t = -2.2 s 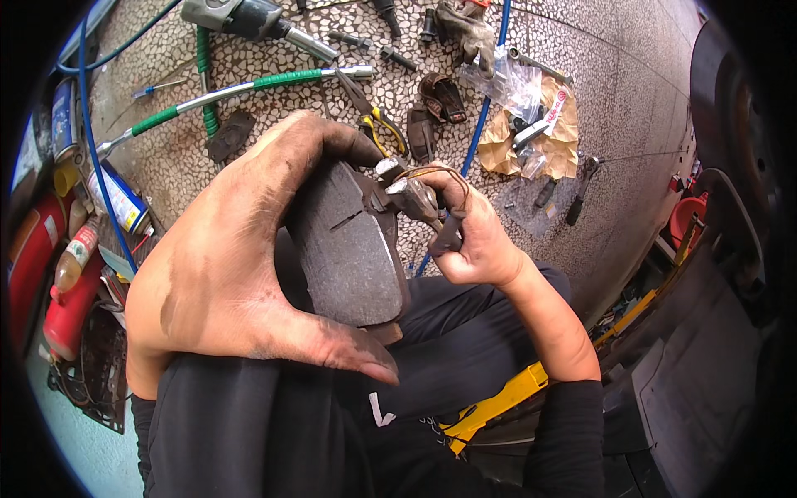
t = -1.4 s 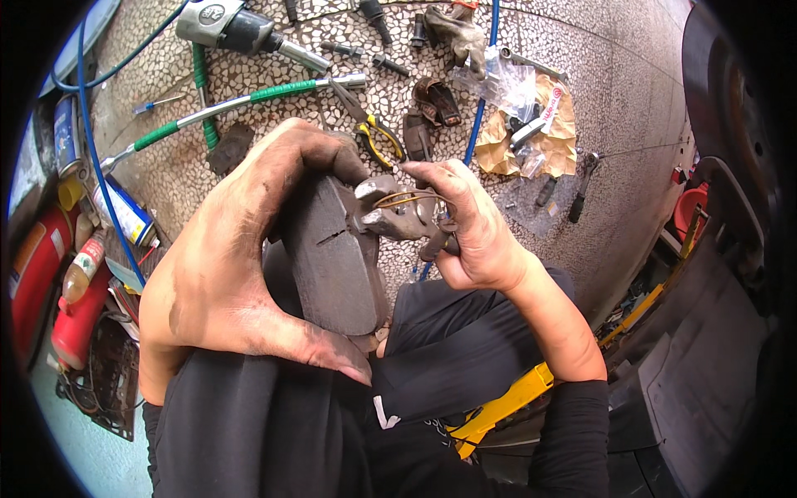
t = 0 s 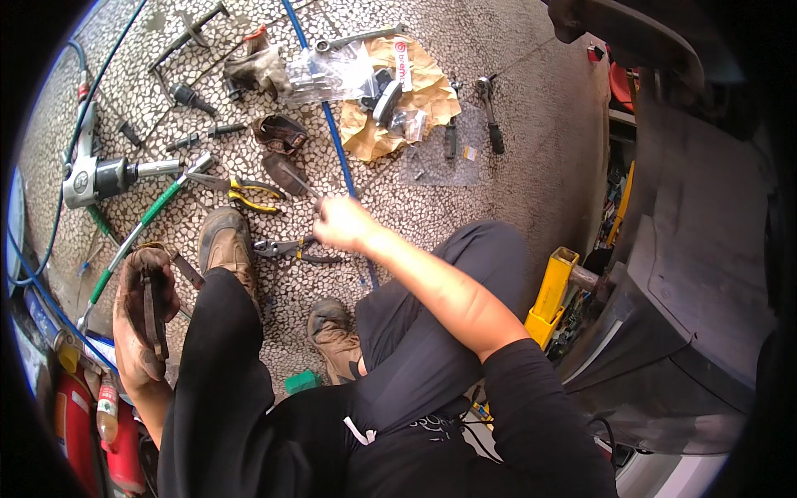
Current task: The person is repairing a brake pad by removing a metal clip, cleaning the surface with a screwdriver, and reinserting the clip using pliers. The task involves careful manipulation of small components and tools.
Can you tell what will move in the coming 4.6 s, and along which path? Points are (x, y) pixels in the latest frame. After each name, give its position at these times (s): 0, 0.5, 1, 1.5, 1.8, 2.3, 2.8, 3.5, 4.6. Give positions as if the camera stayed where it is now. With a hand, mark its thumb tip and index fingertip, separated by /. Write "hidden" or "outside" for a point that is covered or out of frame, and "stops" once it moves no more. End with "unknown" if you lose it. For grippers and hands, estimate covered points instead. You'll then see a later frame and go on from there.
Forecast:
worn brake pad with sensor wire: (152, 311) (157, 317) (165, 316) (166, 316) (168, 314) (182, 314) (183, 313) (173, 327) (172, 287)
clear plastic bag: (326, 72) (326, 72) (354, 54) (345, 60) stops
new black brake pad: (387, 101) (390, 94) (388, 103) (386, 105) (389, 108) (381, 105) (356, 113) (218, 181) (218, 181)
new black brake pad: (377, 85) (377, 85) (377, 85) (367, 101) (375, 98) hidden hidden (207, 179) (207, 179)
left hand: (151, 359)/(158, 254) (156, 363)/(160, 265) (166, 373)/(170, 263) (165, 378)/(169, 266) (170, 356)/(173, 265) (213, 369)/(156, 258) (238, 373)/(156, 254) (239, 389)/(139, 272) (218, 332)/(137, 244)
right hand: (322, 223)/(326, 221) (369, 100)/(405, 91) (367, 52)/(380, 48) (368, 84)/(367, 68) (378, 84)/(375, 74) (374, 73)/(380, 50) (258, 186)/(242, 160) (211, 297)/(181, 240) (189, 253)/(190, 268)

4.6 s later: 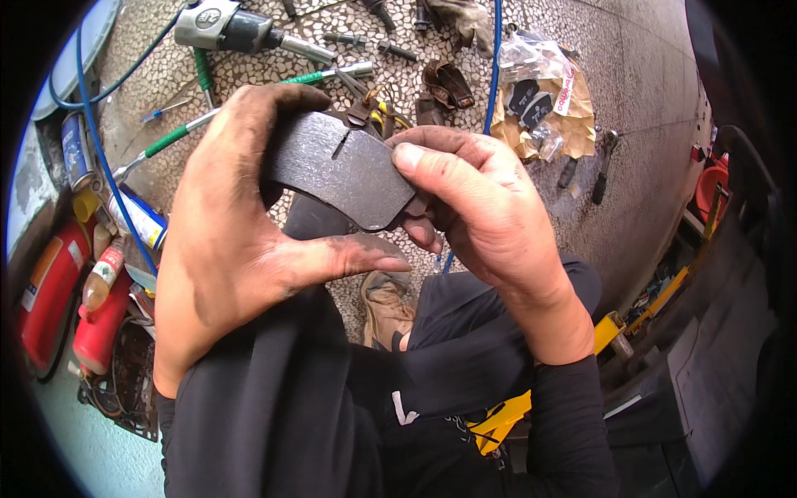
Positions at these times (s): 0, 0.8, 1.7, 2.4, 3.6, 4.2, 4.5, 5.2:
worn brake pad with sensor wire: (341, 169) (342, 193) (338, 182) (339, 182) (344, 167) (295, 160) (388, 149) (387, 156)
left hand: (365, 250)/(316, 95) (373, 300)/(313, 88) (341, 223)/(302, 104) (362, 243)/(307, 109) (355, 251)/(315, 87) (306, 213)/(282, 103) (383, 199)/(363, 98) (378, 204)/(358, 100)
right hand: (409, 145)/(376, 161) (433, 177)/(394, 172) (366, 194)/(399, 188) (393, 149)/(404, 186) (393, 144)/(383, 159) (464, 247)/(467, 246) (430, 257)/(433, 258) (602, 257)/(606, 209)

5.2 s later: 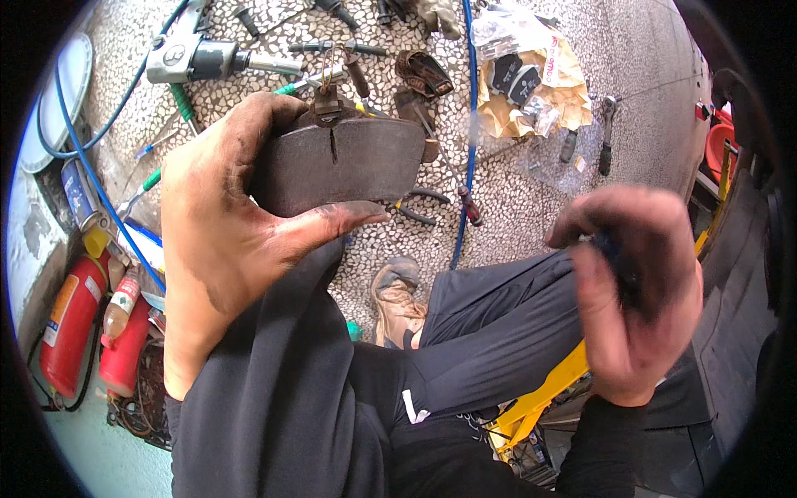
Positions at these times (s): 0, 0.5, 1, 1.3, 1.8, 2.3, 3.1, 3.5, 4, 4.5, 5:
worn brake pad with sensor wire: (339, 162) (333, 167) (255, 120) (157, 157) (186, 147) (160, 146) (168, 170) (167, 180) (171, 167) stops
small thin blue screwdriver: (604, 247) (477, 186) (491, 137) (454, 188) (443, 183) stops
blue-handled flathead screwdriver: hidden hidden hidden hidden hidden (484, 190) (310, 199) (294, 195) (248, 182) (250, 184) (233, 158)
left hand: (340, 211)/(298, 113) (342, 218)/(297, 107) (264, 180)/(231, 96) (124, 193)/(210, 146) (101, 188)/(256, 87) (75, 207)/(232, 64) (108, 280)/(234, 83) (77, 278)/(227, 65) (80, 242)/(229, 64) (66, 249)/(167, 35) (78, 260)/(173, 63)
right hand: (588, 238)/(584, 180) (498, 211)/(469, 146) (513, 172)/(500, 152) (451, 190)/(454, 187) (341, 246)/(355, 247) (493, 204)/(481, 192) (390, 265)/(321, 183) (389, 253)/(313, 168) (357, 245)/(286, 182) (327, 245)/(253, 186) (317, 246)/(329, 208)

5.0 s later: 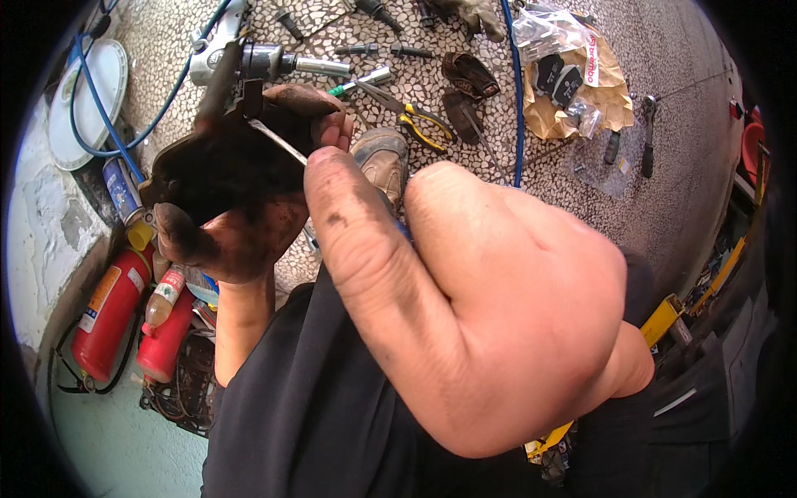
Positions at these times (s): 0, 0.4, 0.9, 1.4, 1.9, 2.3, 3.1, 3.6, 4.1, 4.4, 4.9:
worn brake pad with sensor wire: (230, 164) (236, 166) (240, 165) (232, 166) (214, 170) (224, 169) (216, 161) (213, 188) (238, 212) (228, 210) (212, 175)
blue-handled flathead screwdriver: (303, 159) (314, 155) (301, 142) (296, 146) (266, 154) (288, 156) (292, 135) (291, 157) (292, 167) (325, 176) (314, 164)
left hand: (132, 251)/(232, 67) (139, 250)/(236, 89) (173, 193)/(287, 96) (237, 165)/(310, 133) (211, 176)/(300, 151) (223, 182)/(312, 146) (273, 164)/(311, 116) (288, 179)/(317, 127) (331, 193)/(327, 136) (327, 186)/(317, 152) (275, 164)/(300, 142)
right hand: (385, 244)/(397, 209) (382, 232)/(370, 170) (350, 246)/(354, 156) (327, 254)/(335, 158) (328, 267)/(291, 169) (332, 273)/(323, 171) (384, 212)/(327, 133) (422, 220)/(334, 144) (442, 238)/(345, 159) (444, 239)/(350, 160) (388, 284)/(355, 156)

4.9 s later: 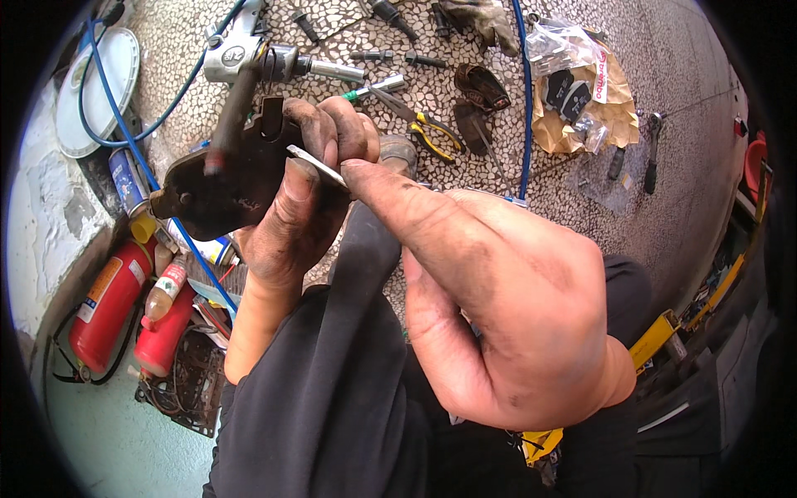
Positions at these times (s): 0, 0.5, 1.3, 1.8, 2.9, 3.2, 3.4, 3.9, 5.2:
worn brake pad with sensor wire: (234, 181) (250, 226) (317, 253) (328, 246) (353, 238) (359, 237) (356, 235) (372, 207) (380, 199)
blue-handled flathead screwdriver: (339, 178) (329, 192) (474, 294) (412, 245) (418, 193) (409, 189) (402, 183) (493, 208) (413, 178)
left hand: (303, 177)/(321, 152) (347, 218)/(348, 149) (405, 241)/(344, 161) (397, 203)/(340, 150) (410, 222)/(344, 153) (406, 239)/(345, 159) (401, 230)/(340, 154) (408, 223)/(342, 124) (335, 172)/(341, 124)
right hand: (402, 295)/(380, 174) (462, 272)/(388, 194) (528, 344)/(488, 274) (492, 296)/(438, 211) (517, 263)/(453, 200) (503, 272)/(442, 205) (491, 279)/(429, 200) (532, 245)/(491, 181) (488, 234)/(439, 177)

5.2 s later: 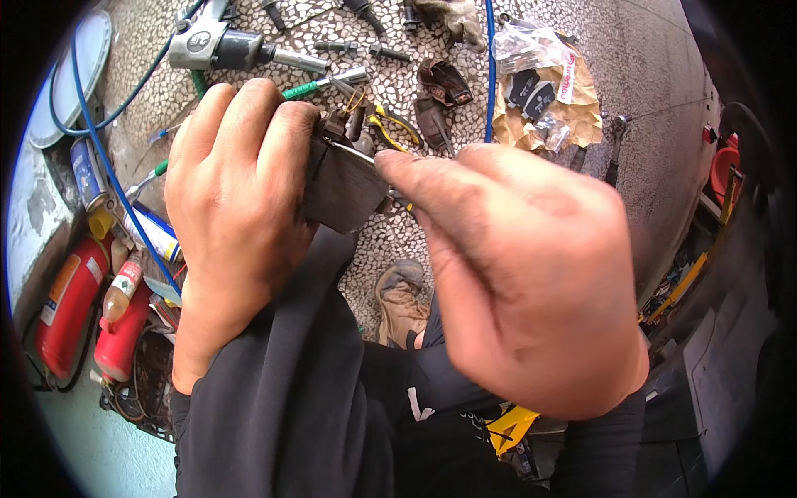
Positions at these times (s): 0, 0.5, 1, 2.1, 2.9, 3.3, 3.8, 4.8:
worn brake pad with sensor wire: (336, 187) (323, 177) (320, 161) (308, 154) (308, 166) (302, 165) (314, 177) (313, 165)
blue-handled flathead screwdriver: (371, 161) (356, 157) (326, 155) (338, 161) (346, 147) (325, 150) (340, 156) (339, 151)
left hand: (291, 158)/(300, 107) (294, 150)/(294, 103) (318, 149)/(282, 96) (271, 134)/(272, 84) (273, 151)/(277, 92) (269, 163)/(273, 97) (278, 165)/(284, 104) (280, 163)/(288, 105)
right hand: (449, 221)/(399, 160) (425, 245)/(383, 167) (339, 231)/(366, 208) (365, 235)/(387, 211) (416, 244)/(383, 149) (378, 239)/(358, 178) (406, 249)/(367, 181) (392, 225)/(386, 183)

